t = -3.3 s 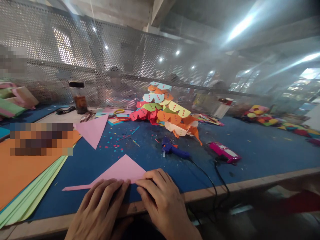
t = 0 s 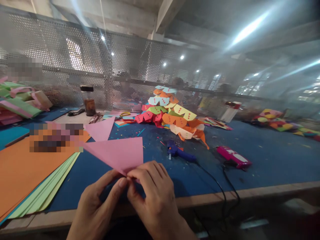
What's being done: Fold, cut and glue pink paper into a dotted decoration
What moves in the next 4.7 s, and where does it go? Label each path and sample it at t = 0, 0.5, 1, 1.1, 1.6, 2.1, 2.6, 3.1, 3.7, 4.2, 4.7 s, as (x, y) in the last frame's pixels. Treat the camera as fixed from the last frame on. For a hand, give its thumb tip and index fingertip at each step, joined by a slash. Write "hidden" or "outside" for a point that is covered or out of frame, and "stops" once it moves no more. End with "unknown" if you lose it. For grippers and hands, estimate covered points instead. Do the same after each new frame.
pink folded paper triangle: (120, 153) (116, 148) (130, 158) (130, 157) (129, 160) (125, 156) (121, 147) (120, 150) (122, 136) (125, 137) (127, 141)
left hand: (125, 179)/(129, 171) (112, 153)/(112, 165) (127, 149)/(123, 158) (127, 147)/(123, 156) (127, 149)/(122, 154) (122, 148)/(117, 153) (120, 142)/(117, 147) (122, 146)/(118, 151) (116, 133)/(114, 139) (121, 137)/(117, 143) (123, 141)/(120, 146)
right hand: (132, 175)/(129, 179) (156, 161)/(151, 163) (142, 134)/(137, 130) (133, 138)/(133, 136) (132, 144)/(137, 146) (133, 146)/(131, 143) (131, 152)/(127, 151) (124, 153)/(130, 153) (130, 144)/(138, 140) (125, 147)/(128, 144) (124, 149)/(130, 148)

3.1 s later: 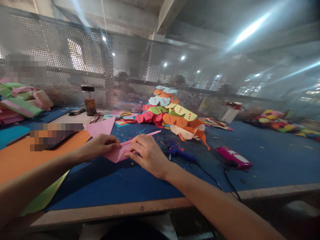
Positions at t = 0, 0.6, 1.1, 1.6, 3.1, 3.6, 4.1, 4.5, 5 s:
pink folded paper triangle: (121, 150) (122, 136) (125, 137) (127, 141) (129, 144) stops
left hand: (122, 146)/(118, 151) (117, 133)/(114, 139) (121, 136)/(118, 142) (123, 141)/(121, 146) (125, 146)/(124, 149) stops
right hand: (125, 153)/(130, 153) (130, 144)/(138, 139) (125, 146)/(128, 144) (125, 149)/(130, 148) (126, 149)/(134, 154) (125, 150)/(132, 154) (125, 150)/(135, 155) (125, 150)/(134, 156) (127, 146)/(135, 155)

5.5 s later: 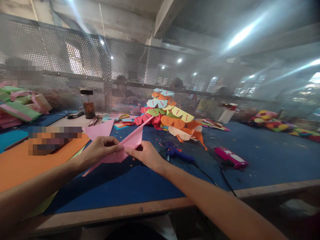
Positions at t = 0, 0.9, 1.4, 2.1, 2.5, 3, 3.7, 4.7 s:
right hand: (124, 151)/(131, 155) (127, 141)/(128, 156) (121, 153)/(125, 158) (120, 151)/(125, 162) (118, 158)/(126, 163) (117, 159)/(126, 166) (121, 147)/(128, 164) (129, 138)/(133, 153)

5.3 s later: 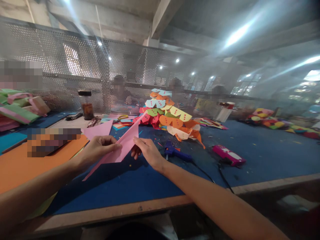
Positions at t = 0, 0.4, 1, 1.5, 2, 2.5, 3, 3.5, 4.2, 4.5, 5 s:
pink folded paper triangle: (123, 145) (123, 144) (122, 143) (122, 144) (120, 158) (119, 157) (122, 155) (123, 156) (121, 158) stops
left hand: (122, 146)/(117, 152) (122, 145)/(116, 151) (121, 143)/(116, 149) (121, 144)/(117, 151) (119, 154)/(117, 158) (115, 155)/(118, 153) (123, 157)/(119, 159) (120, 158)/(119, 159) (113, 164)/(116, 160) stops
right hand: (132, 135)/(132, 152) (135, 132)/(134, 148) (129, 139)/(132, 148) (132, 138)/(134, 147) (129, 147)/(130, 147) (125, 160)/(125, 159) (127, 159)/(125, 159) (129, 159)/(124, 159) (134, 157)/(125, 156) (134, 155)/(124, 156) (125, 160)/(123, 156)

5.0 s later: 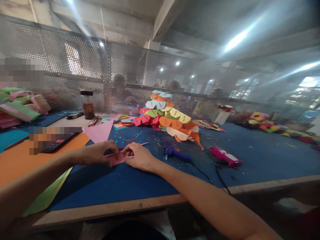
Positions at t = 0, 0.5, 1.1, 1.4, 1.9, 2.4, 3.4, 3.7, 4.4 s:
pink folded paper triangle: (121, 157) (122, 157) (123, 156) (123, 156) (122, 156) (122, 156) (123, 152) (125, 152) (121, 149)
red and yellow scissors: (122, 118) (122, 118) (122, 118) (122, 118) (122, 118) (122, 118) (122, 118) (121, 116) (125, 108)
left hand: (112, 164)/(116, 159) (114, 163)/(116, 159) (111, 163)/(116, 160) (114, 163)/(117, 159) (119, 151)/(121, 150) (121, 152)/(118, 155) (119, 149)/(118, 152) (118, 150)/(118, 153) (119, 148)/(116, 151)
right hand: (126, 159)/(123, 155) (136, 156)/(124, 154) (137, 151)/(127, 151) (133, 146)/(129, 148) (133, 147)/(131, 149) (133, 146)/(131, 147) (125, 124)/(125, 121) (124, 124)/(124, 122) (124, 112)/(126, 113)

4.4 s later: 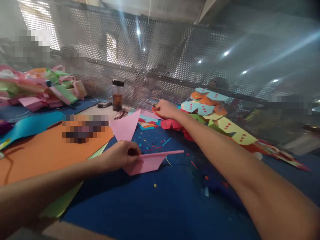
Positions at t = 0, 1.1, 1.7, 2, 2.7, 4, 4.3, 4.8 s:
pink folded paper triangle: (145, 162) (137, 143) (139, 143) (140, 141) (139, 132) (144, 139) stops
red and yellow scissors: (155, 108) (188, 154) (186, 157) (179, 161) (178, 174) (173, 179) stops
left hand: (142, 160)/(139, 161) (137, 146)/(129, 145) (139, 146)/(133, 144) (138, 145)/(134, 142) (136, 136)/(132, 131) (142, 145)/(136, 140) stops
right hand: (153, 112)/(155, 113) (186, 155)/(182, 153) (172, 166)/(170, 159) (169, 168)/(170, 169) (168, 177)/(180, 181) (164, 182)/(176, 186) stops

